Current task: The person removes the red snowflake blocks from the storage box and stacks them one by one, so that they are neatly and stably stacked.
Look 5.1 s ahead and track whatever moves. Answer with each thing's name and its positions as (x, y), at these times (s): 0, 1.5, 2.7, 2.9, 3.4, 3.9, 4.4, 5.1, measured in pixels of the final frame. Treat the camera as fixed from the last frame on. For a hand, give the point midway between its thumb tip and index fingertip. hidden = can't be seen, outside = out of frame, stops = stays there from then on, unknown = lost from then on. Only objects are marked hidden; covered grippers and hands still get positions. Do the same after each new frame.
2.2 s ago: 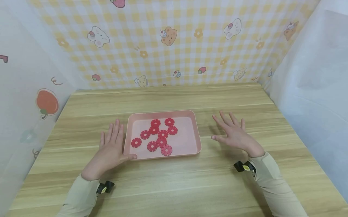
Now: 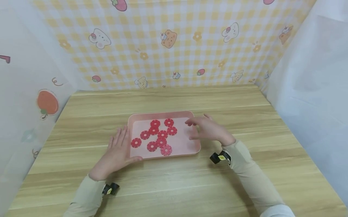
red snowflake block: (172, 131) (172, 131) (171, 132) (172, 132) (172, 131) (175, 128) (187, 118) (204, 119)
right hand: (186, 132) (168, 133) (170, 134) (170, 135) (171, 134) (174, 132) (185, 121) (202, 121)

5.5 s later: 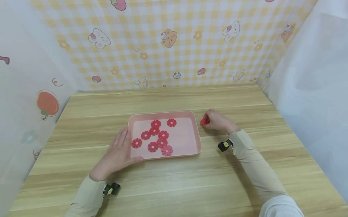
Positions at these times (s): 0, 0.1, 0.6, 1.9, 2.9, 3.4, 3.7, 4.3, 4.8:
red snowflake block: (172, 122) (172, 122) (172, 122) (172, 122) (172, 125) (172, 127) (172, 127) (177, 121) (192, 116)
right hand: (203, 125) (203, 125) (202, 124) (171, 128) (170, 129) (170, 129) (170, 130) (174, 124) (188, 118)

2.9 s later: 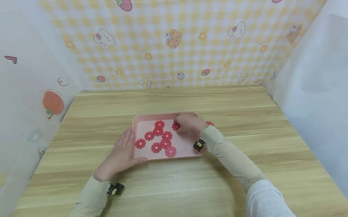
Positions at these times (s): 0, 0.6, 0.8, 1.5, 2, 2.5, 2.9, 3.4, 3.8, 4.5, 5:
red snowflake block: (176, 126) (176, 128) (176, 128) (181, 122) (196, 116) (207, 119) (209, 124) stops
right hand: (174, 130) (173, 130) (174, 131) (178, 125) (192, 119) (205, 120) (207, 125) (208, 127) (207, 124) (191, 117) (175, 124)

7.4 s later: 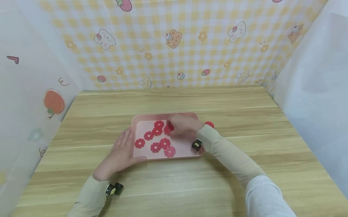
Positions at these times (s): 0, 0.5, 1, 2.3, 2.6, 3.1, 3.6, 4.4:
red snowflake block: (169, 129) (176, 124) (191, 118) (210, 125) stops
right hand: (166, 131) (174, 127) (189, 120) (209, 126) (208, 125) (204, 125) (184, 126) (163, 142)

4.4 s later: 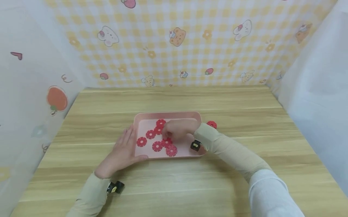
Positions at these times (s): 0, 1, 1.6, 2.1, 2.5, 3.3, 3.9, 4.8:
red snowflake block: (167, 142) (167, 136) (173, 127) (185, 121) (197, 118) (211, 122) stops
right hand: (165, 141) (165, 139) (171, 130) (181, 124) (194, 120) (210, 123) (211, 125) (188, 119)

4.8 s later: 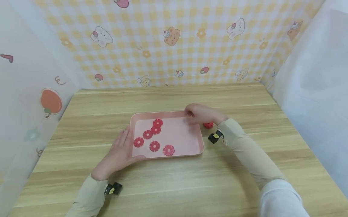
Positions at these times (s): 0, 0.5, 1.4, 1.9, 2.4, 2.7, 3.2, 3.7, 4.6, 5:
red snowflake block: (158, 123) (158, 123) (162, 127) (163, 127) (163, 128) (164, 128) (171, 122) (185, 119) (209, 120) (208, 123)
right hand: (184, 119) (165, 128) (163, 133) (159, 128) (159, 130) (160, 131) (167, 125) (182, 120) (207, 122) (207, 124)

